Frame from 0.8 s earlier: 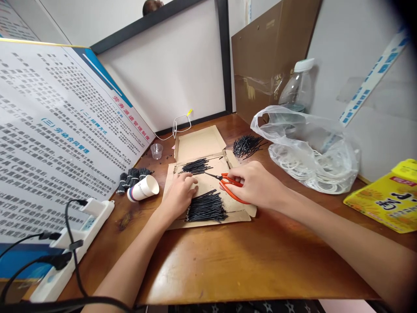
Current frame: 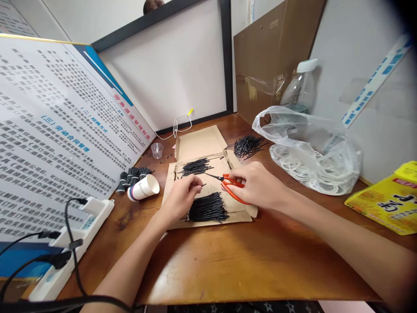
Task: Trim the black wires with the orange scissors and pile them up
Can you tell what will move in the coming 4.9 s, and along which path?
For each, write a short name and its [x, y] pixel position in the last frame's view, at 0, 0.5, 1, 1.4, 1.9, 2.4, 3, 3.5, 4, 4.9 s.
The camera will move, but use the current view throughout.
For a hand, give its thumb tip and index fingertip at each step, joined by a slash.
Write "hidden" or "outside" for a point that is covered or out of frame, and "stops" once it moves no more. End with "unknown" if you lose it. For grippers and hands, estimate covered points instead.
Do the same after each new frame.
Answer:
short black wire: hidden hidden hidden hidden hidden hidden hidden [206, 197] [203, 187] [200, 178]
left hand: [198, 187]/[201, 189] [201, 182]/[204, 187] [202, 182]/[206, 186] [196, 185]/[200, 189] [193, 186]/[198, 185] [204, 196]/[204, 200] [205, 197]/[207, 201] [202, 198]/[206, 200] [200, 188]/[203, 190] [200, 180]/[205, 185]
right hand: [225, 183]/[239, 190] [224, 187]/[238, 194] [224, 184]/[238, 192] [225, 183]/[241, 191] [224, 183]/[240, 191] [225, 184]/[241, 190] [224, 184]/[241, 189] [223, 184]/[241, 190] [225, 184]/[242, 189] [224, 186]/[231, 191]

